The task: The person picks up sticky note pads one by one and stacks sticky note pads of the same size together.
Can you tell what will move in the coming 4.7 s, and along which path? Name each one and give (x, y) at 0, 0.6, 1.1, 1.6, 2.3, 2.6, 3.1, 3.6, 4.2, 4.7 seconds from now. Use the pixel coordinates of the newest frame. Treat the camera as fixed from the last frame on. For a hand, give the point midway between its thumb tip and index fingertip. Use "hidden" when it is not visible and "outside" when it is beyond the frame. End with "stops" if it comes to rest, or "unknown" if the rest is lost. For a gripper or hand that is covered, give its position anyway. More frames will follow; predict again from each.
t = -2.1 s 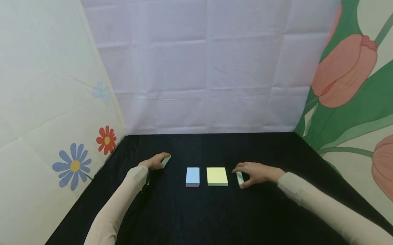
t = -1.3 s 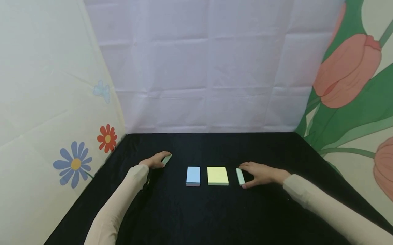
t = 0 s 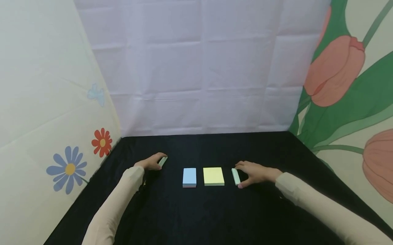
narrow light green sticky note pad: (162, 162) (161, 163) (161, 163) (162, 162) (163, 162) (162, 162) (161, 163) (161, 162) (164, 161) (170, 159)
left hand: (172, 162) (172, 161) (173, 157) (171, 157) (173, 158) (174, 158) (173, 159) (172, 157) (174, 155) (180, 153)

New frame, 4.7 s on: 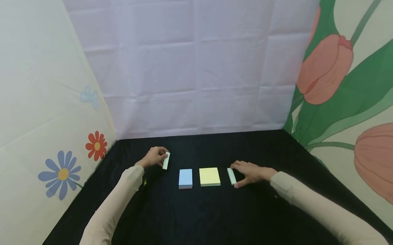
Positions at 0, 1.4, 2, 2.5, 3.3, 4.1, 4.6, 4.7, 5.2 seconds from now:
narrow light green sticky note pad: (166, 161) (189, 156) (201, 158) (206, 162) (218, 165) (229, 168) (232, 171) (232, 172) (232, 174)
left hand: (176, 154) (198, 150) (210, 152) (215, 156) (227, 157) (237, 161) (240, 165) (241, 166) (240, 168)

